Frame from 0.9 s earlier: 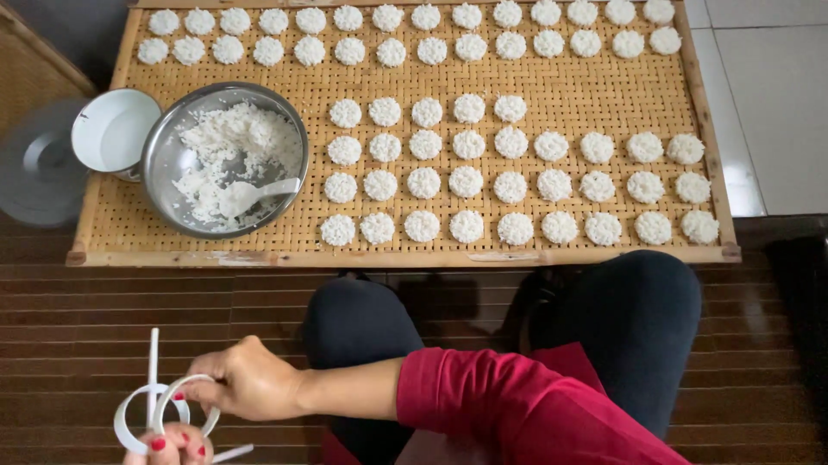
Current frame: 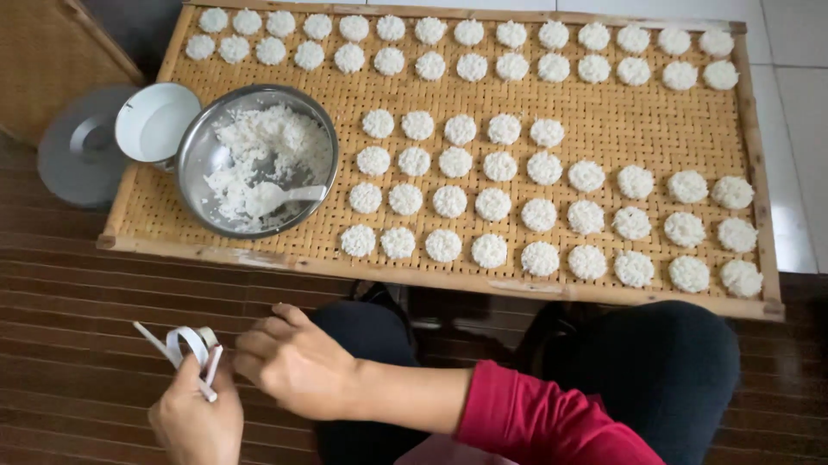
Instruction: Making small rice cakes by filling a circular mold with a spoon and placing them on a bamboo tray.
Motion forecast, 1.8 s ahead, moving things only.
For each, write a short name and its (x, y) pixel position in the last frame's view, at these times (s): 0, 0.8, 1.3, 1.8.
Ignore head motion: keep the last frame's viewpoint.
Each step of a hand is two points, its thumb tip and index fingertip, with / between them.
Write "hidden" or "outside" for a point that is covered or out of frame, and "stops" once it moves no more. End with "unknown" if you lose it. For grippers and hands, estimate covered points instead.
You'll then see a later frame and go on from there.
small circular ring mold: hidden (598, 122) (590, 139) (587, 127)
bunch of white plastic ring molds with handles: (189, 351) (476, 156) (494, 165) (502, 167)
left hand: (220, 360)/(212, 353) (499, 172)/(500, 179) (503, 184)/(501, 179) (515, 190)/(517, 191)
right hand: (261, 373)/(248, 360) (583, 138)/(613, 101) (576, 158)/(600, 125) (584, 131)/(592, 117)

